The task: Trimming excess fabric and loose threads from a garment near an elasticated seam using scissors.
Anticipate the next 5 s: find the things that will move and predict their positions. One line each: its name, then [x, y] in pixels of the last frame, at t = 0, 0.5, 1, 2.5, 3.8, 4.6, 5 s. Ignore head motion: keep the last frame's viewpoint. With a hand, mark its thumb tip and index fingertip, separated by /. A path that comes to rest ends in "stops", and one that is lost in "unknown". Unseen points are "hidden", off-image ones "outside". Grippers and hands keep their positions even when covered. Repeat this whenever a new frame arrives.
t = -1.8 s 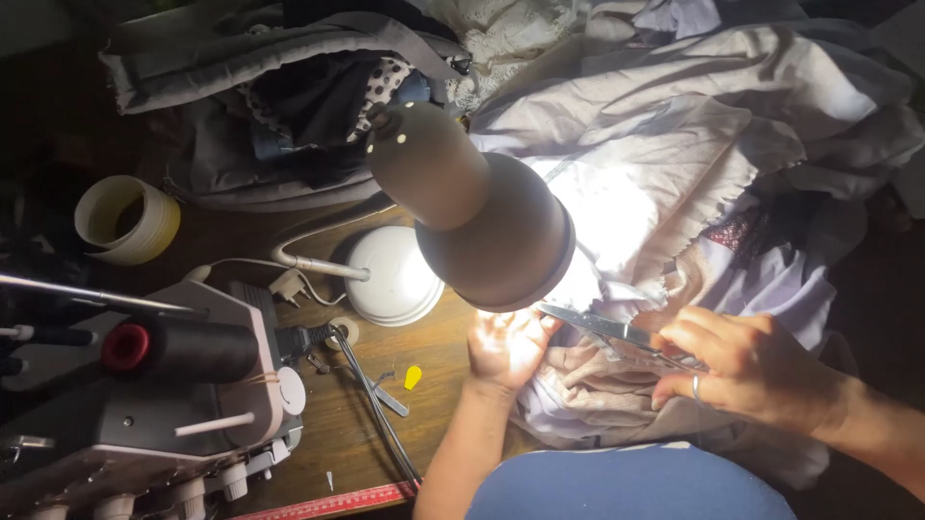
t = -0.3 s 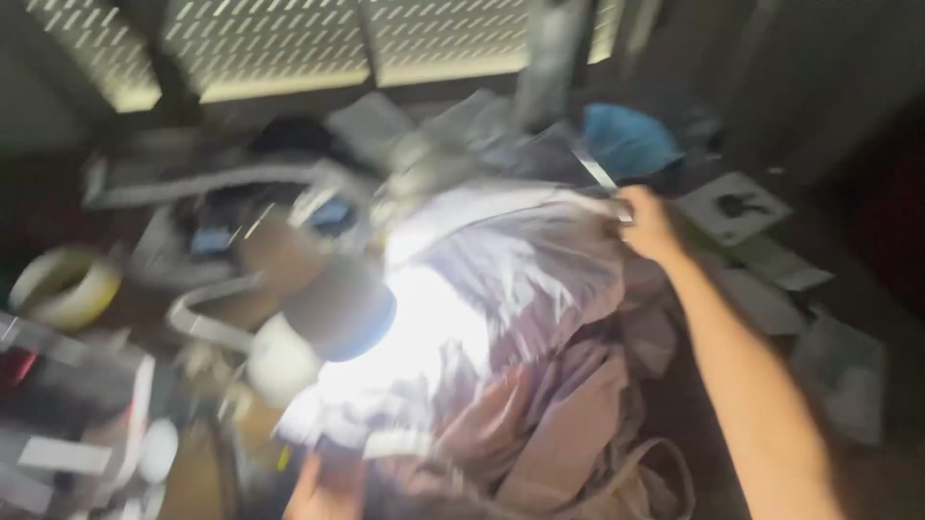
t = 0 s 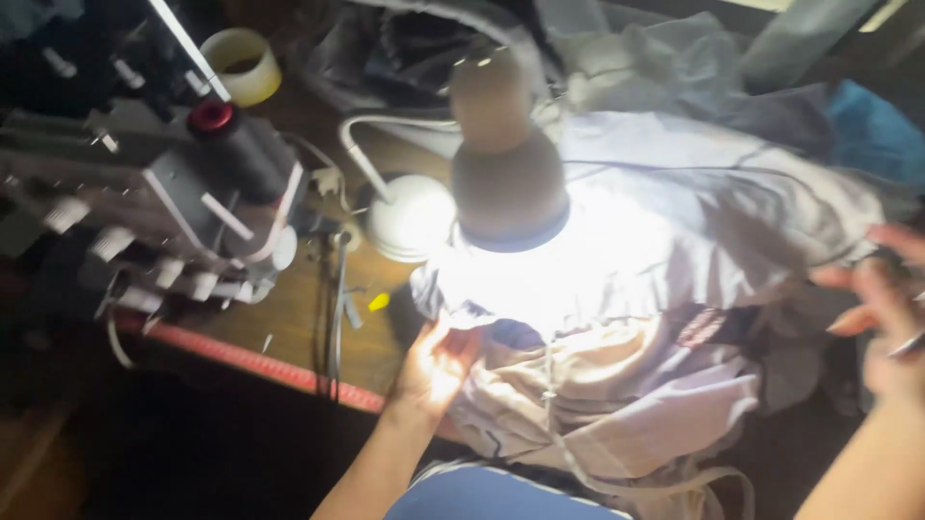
large metal scissors: [899, 296] [658, 238] [639, 373] [558, 309] [535, 322] [523, 313] [530, 318]
pale lavender satin garment: [650, 238] [671, 209] [661, 211] [628, 206] [620, 209] [607, 202] [613, 205]
left hand: [449, 317]/[450, 305] [438, 273]/[439, 268] [520, 292]/[526, 305] [497, 297]/[509, 304] [481, 318]/[487, 312] [455, 289]/[456, 283] [460, 297]/[459, 283]
right hand: [876, 264]/[872, 237] [617, 256]/[650, 238] [639, 437]/[639, 378] [568, 345]/[567, 299] [556, 362]/[556, 315] [541, 373]/[544, 313] [547, 369]/[551, 318]

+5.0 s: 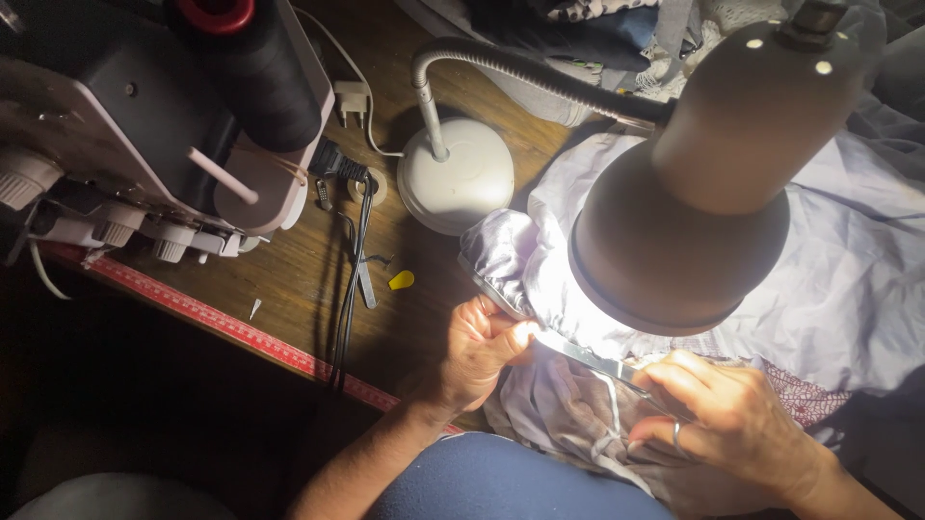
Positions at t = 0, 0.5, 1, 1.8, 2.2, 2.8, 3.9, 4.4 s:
large metal scissors: [614, 370] [603, 370] [609, 366] [761, 402] [785, 395] outside [713, 408] [688, 387]
pale lavender satin garment: [795, 282] [795, 284] [797, 291] [810, 270] [829, 252] [798, 266] [803, 293] [807, 274]
left hand: [534, 329]/[533, 306] [521, 322]/[525, 321] [525, 302]/[522, 289] [506, 326]/[500, 326] [533, 321]/[542, 286] [484, 267]/[487, 227] [620, 327]/[619, 286] [630, 324]/[626, 288]
right hand: [625, 438]/[646, 382] [612, 452]/[637, 380] [624, 452]/[648, 383] [720, 431]/[723, 394] [786, 451]/[770, 373] outside [692, 473]/[731, 433] [653, 437]/[690, 371]

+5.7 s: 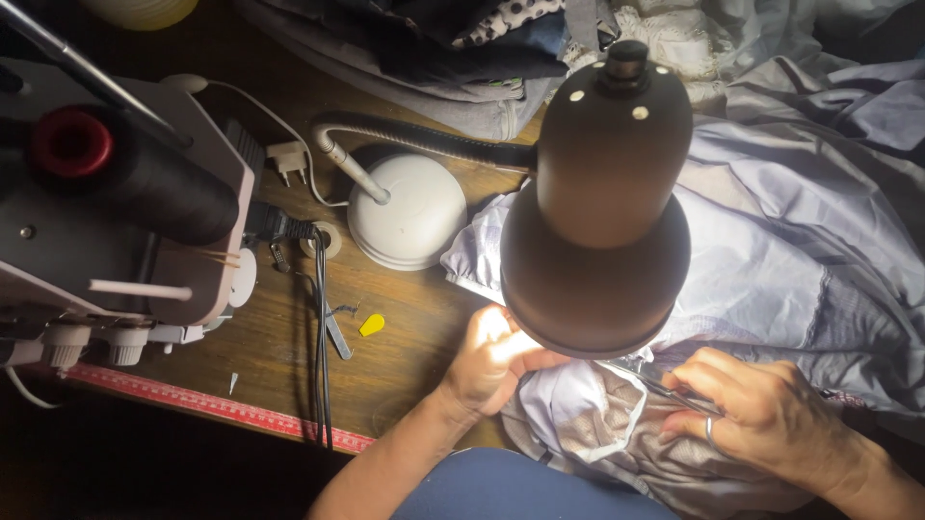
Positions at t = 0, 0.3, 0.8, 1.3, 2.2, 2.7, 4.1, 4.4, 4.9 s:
large metal scissors: [653, 386] [657, 389] [650, 380] [645, 380] [629, 374] [610, 365] [871, 465] [666, 420] [654, 509]
pale lavender satin garment: [744, 267] [748, 267] [749, 262] [744, 272] [750, 271] [749, 270] [736, 282] [748, 297] [742, 299]
left hand: [553, 336]/[567, 314] [541, 330]/[524, 320] [554, 346]/[534, 306] [567, 351]/[535, 317] [539, 340]/[534, 320] [540, 348]/[534, 304] [538, 365]/[532, 359] [593, 408]/[593, 415] [560, 382]/[563, 393]
right hand: [660, 431]/[674, 384] [653, 450]/[674, 392] [648, 409]/[637, 363] [635, 401]/[640, 364] [622, 414]/[632, 364] [607, 438]/[620, 364] outside/[778, 513] [592, 450]/[628, 445] outside/[630, 499]

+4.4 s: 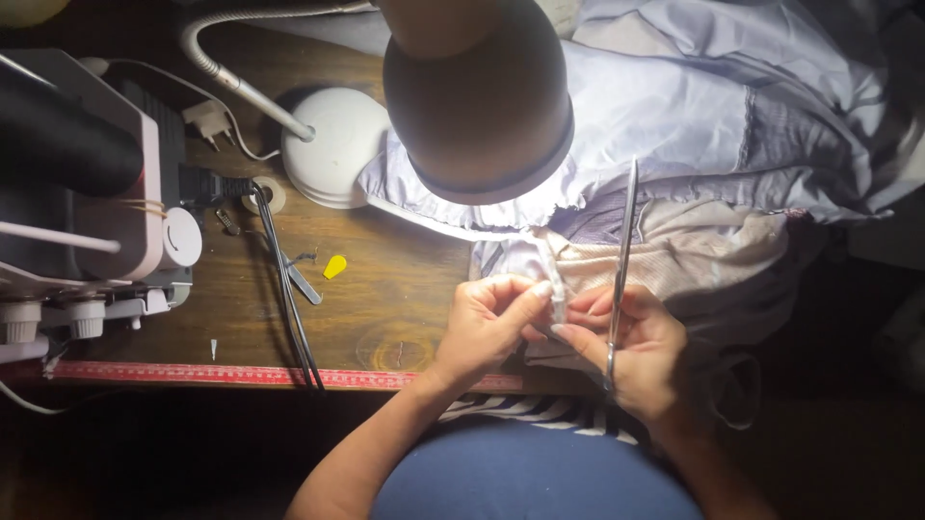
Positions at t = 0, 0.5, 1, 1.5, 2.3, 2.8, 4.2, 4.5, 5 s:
large metal scissors: [622, 282] [626, 369] [621, 348] [615, 338] [605, 354] [608, 358] [828, 378] [844, 343] [818, 346]
pale lavender satin garment: [672, 137] [666, 140] [667, 140] [663, 128] [664, 134] [660, 133] [629, 144] [652, 146] [678, 140]
left hand: [549, 288]/[553, 296] [516, 273]/[522, 284] [526, 296]/[534, 268] [521, 294]/[531, 300] [523, 296]/[546, 283] [510, 293]/[518, 292] [461, 292]/[458, 285] [498, 310]/[502, 304] [542, 307]/[547, 306]
right hand: [558, 329]/[591, 315] [607, 430]/[603, 366] [675, 408]/[635, 393] [669, 405]/[639, 389] [639, 432]/[640, 401] [639, 434]/[626, 398] [772, 390]/[821, 385] [786, 365]/[836, 355] [820, 212]/[829, 210]

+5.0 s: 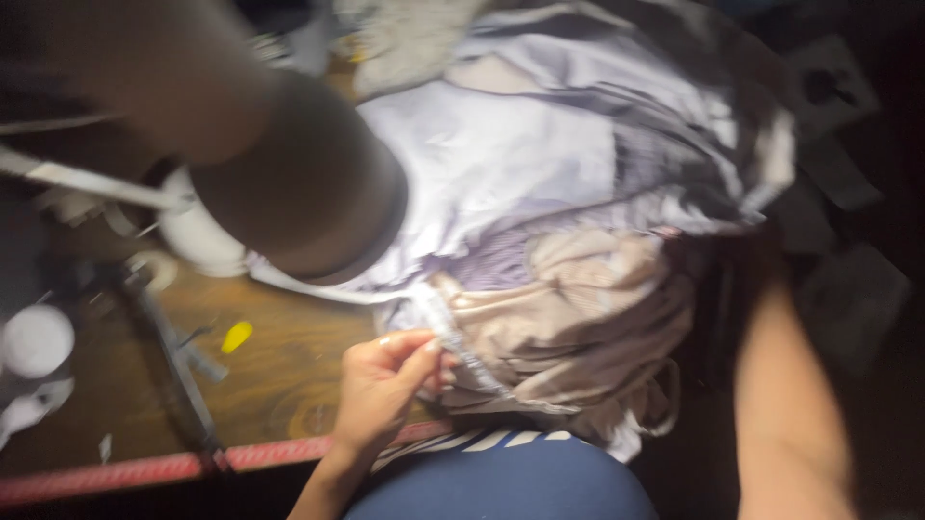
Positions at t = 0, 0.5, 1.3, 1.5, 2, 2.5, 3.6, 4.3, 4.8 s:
pale lavender satin garment: [542, 166] [517, 170] [505, 188] [505, 180] [504, 183] [501, 182] [515, 195] [510, 196] [503, 199]
small thread snips: hidden hidden [463, 367] [461, 361] [459, 359] [469, 351] [442, 325] [492, 293] [470, 292]
left hand: [437, 344]/[445, 342] [420, 345]/[432, 341] [416, 359]/[429, 355] [415, 360]/[426, 345] [416, 357]/[428, 347] [417, 354]/[430, 355] [415, 377]/[419, 385] [418, 412]/[406, 458] [346, 416]/[383, 438]
right hand: [710, 204]/[719, 200] [763, 301]/[735, 302] [477, 369]/[510, 419] [474, 363]/[502, 409] [470, 359]/[497, 403] [479, 351]/[497, 388] [416, 343]/[429, 366] [477, 287]/[472, 308] [463, 292]/[466, 336]

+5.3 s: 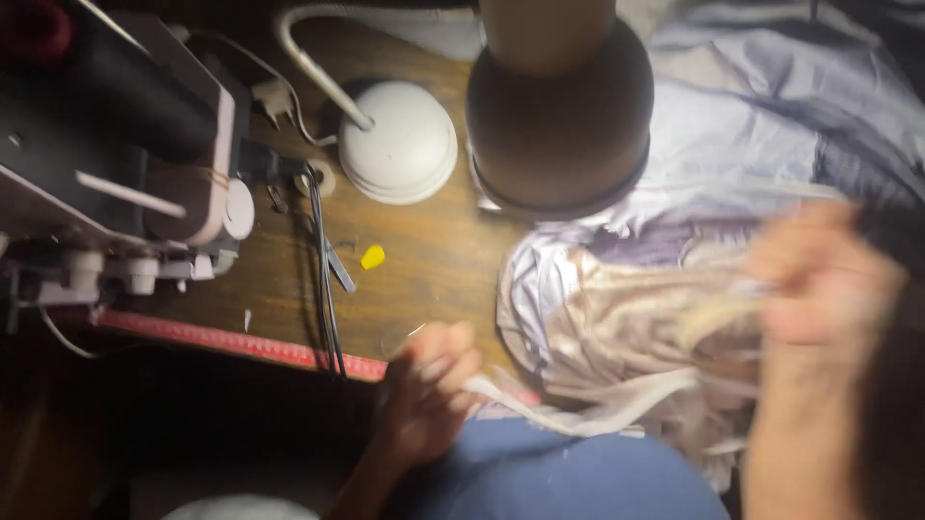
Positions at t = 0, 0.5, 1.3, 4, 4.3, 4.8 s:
large metal scissors: hidden hidden hidden [760, 327] [603, 299] [592, 317]
pale lavender satin garment: [730, 152] [731, 175] [729, 180] [720, 173] [731, 154] [721, 169]
small thread snips: [795, 253] [803, 356] hidden hidden hidden hidden
left hand: [416, 350]/[425, 360] [491, 321]/[476, 309] [510, 263]/[510, 268] [517, 250]/[497, 230] [507, 263]/[475, 216] [517, 283]/[474, 209]
right hand: [761, 315]/[783, 272] [766, 351]/[754, 361] [904, 370]/outside [785, 385]/[742, 325] [640, 364]/[657, 334] [611, 390]/[615, 325]

